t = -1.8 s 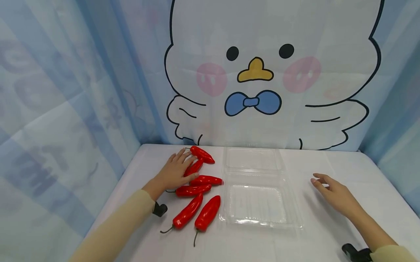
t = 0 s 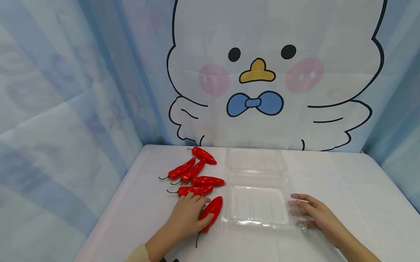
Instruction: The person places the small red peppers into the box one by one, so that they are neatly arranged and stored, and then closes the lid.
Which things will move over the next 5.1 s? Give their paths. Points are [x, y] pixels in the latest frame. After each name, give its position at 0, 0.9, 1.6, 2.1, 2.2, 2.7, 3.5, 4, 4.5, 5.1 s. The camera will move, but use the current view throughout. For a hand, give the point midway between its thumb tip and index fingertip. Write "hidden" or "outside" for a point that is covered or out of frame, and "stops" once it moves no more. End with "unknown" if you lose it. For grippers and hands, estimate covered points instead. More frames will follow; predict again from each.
plump red chili pepper: [211, 214] [210, 215] [207, 206] [206, 204] [206, 203] [206, 199] [213, 199] [217, 199] [223, 202] [231, 204]
left hand: [213, 209] [214, 215] [210, 207] [207, 206] [207, 206] [207, 204] [214, 202] [218, 202] [225, 205] [233, 208]

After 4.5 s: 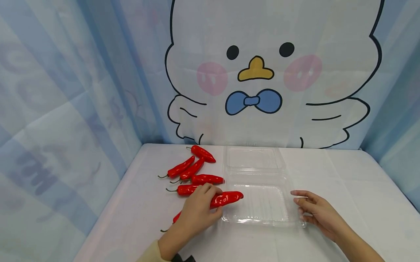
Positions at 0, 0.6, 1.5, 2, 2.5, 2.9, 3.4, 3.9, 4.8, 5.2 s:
plump red chili pepper: [222, 199] [230, 202] [241, 202] [247, 202] [250, 206] [253, 208] [256, 208] [259, 212] [266, 214] [270, 214]
left hand: [224, 203] [232, 205] [242, 206] [248, 206] [252, 208] [256, 209] [258, 210] [259, 210] [264, 209] [267, 210]

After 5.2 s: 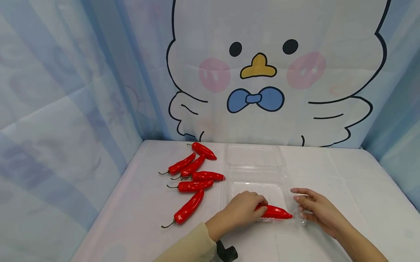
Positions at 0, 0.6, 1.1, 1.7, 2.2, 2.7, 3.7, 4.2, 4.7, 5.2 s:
left hand: [267, 207] [267, 206] [260, 200] [249, 193] [238, 191] [227, 191] [209, 196] [203, 200] [199, 202] [198, 205]

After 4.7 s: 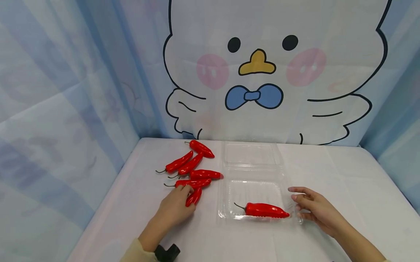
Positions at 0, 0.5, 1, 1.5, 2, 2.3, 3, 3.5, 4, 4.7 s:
long red chili pepper: [188, 205] [188, 205] [187, 205] [186, 207] [185, 205] [184, 202] [186, 194] [193, 192] [200, 193] [207, 191]
left hand: [196, 200] [196, 203] [196, 205] [195, 207] [193, 205] [192, 202] [197, 196] [203, 195] [209, 196] [215, 194]

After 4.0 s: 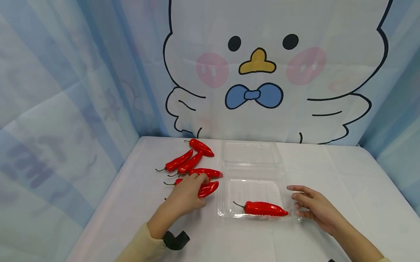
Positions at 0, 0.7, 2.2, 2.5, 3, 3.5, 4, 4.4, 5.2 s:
long red chili pepper: [199, 192] [206, 190] [227, 189] [231, 190] [236, 191] [239, 190] [243, 191] [246, 191] [254, 194]
left hand: [209, 194] [215, 193] [235, 191] [239, 193] [244, 194] [247, 193] [251, 193] [253, 194] [261, 197]

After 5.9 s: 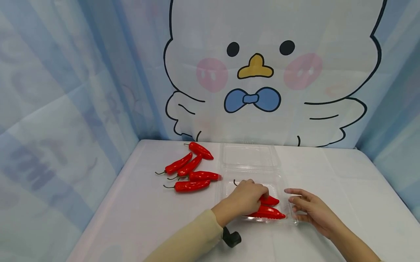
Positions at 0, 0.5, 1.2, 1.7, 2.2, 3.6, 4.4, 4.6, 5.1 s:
left hand: [264, 200] [267, 203] [265, 198] [254, 190] [243, 189] [211, 187] [195, 188] [195, 188] [195, 192]

